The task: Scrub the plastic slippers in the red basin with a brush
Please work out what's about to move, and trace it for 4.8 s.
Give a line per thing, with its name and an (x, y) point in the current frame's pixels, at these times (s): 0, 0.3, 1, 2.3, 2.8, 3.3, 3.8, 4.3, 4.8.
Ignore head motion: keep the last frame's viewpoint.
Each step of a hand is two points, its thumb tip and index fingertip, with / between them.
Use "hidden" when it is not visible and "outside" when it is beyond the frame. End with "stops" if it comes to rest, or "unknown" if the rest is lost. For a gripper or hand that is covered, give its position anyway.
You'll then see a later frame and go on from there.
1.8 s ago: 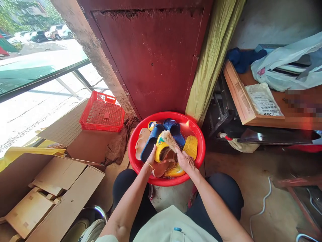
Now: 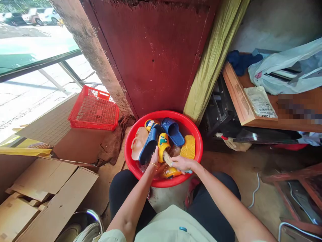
scrub brush: (170, 160) (171, 162) (170, 161) hidden hidden (188, 146) (193, 149) (186, 150) (188, 148)
yellow slipper with green cartoon: hidden (164, 145) (164, 145) (162, 142) (172, 132) (147, 129) (148, 130) (144, 133) (144, 133)
beige slipper: (175, 157) (175, 157) (175, 157) (175, 157) (175, 157) (175, 157) (175, 157) (177, 155) (165, 166)

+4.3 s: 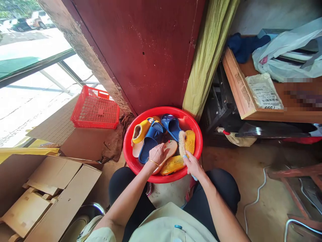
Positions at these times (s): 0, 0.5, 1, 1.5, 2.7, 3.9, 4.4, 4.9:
scrub brush: (183, 147) (185, 145) (171, 150) (169, 154) (183, 136) (180, 150) (176, 151) (188, 150)
small blue slipper: (172, 126) (172, 126) (166, 131) (167, 139) (162, 146) (171, 138) (171, 142) (168, 125)
beige slipper: (166, 154) (155, 164) stops
left hand: (170, 149)/(166, 149) (177, 133)/(173, 135) (165, 140)/(163, 136) (166, 154)/(165, 148) (161, 155)/(160, 145) (168, 146)/(165, 142) (168, 146)/(167, 143) (161, 137)/(162, 129)
right hand: (184, 158)/(184, 151) (185, 155)/(187, 149) (178, 163)/(175, 154) (173, 163)/(169, 155) (191, 150)/(187, 142) (185, 162)/(184, 154) (178, 158)/(176, 154) (193, 161)/(190, 154)

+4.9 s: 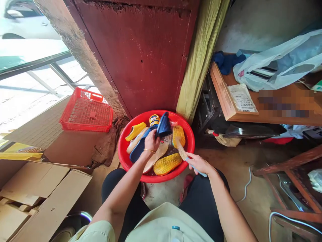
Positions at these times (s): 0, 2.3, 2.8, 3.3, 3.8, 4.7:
scrub brush: (182, 150) (179, 141) (169, 143) (171, 145) (175, 147) (182, 150)
small blue slipper: (164, 125) (132, 140) stops
yellow slipper with white cartoon: (178, 136) (158, 149) (153, 153) (154, 152) (159, 150) (154, 152)
left hand: (157, 138)/(157, 130) (156, 153)/(157, 145) (155, 155)/(158, 147) (155, 153)/(157, 147) (160, 151)/(160, 148) (148, 145)/(153, 149)
right hand: (186, 159)/(184, 154) (181, 154)/(179, 146) (181, 158)/(177, 149) (182, 159)/(178, 150) unknown

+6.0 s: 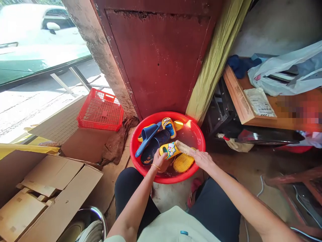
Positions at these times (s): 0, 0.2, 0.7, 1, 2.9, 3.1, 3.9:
scrub brush: (185, 149) (183, 145) (185, 141) (184, 143) hidden hidden (187, 141)
yellow slipper with white cartoon: (170, 149) (172, 150) (178, 152) (173, 148) (164, 131) stops
yellow slipper with green cartoon: (184, 162) (184, 162) (184, 162) (184, 162) hidden hidden (184, 150)
right hand: (195, 157)/(188, 152) (190, 155)/(186, 150) (187, 155)/(185, 148) (187, 155)/(184, 147) unknown

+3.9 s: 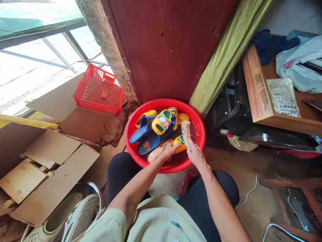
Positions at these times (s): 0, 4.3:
scrub brush: (186, 134) (177, 143)
yellow slipper with green cartoon: (180, 143) (171, 130)
left hand: (181, 145)/(179, 144) (168, 125)/(174, 131)
right hand: (188, 149)/(187, 139) (184, 156)/(179, 146)

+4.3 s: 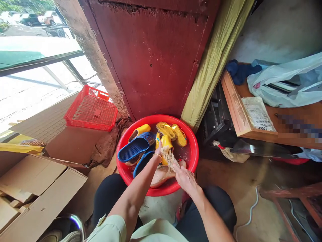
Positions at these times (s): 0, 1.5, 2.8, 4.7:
scrub brush: (171, 159) (182, 150) (187, 149) (171, 145)
yellow slipper with green cartoon: (164, 146) (139, 150) (135, 145) (135, 145)
left hand: (161, 141)/(167, 147) (144, 145)/(137, 141) (172, 151)/(174, 145) unknown
right hand: (179, 173)/(173, 162) (186, 163)/(183, 155) (190, 161)/(189, 152) (176, 160)/(173, 151)

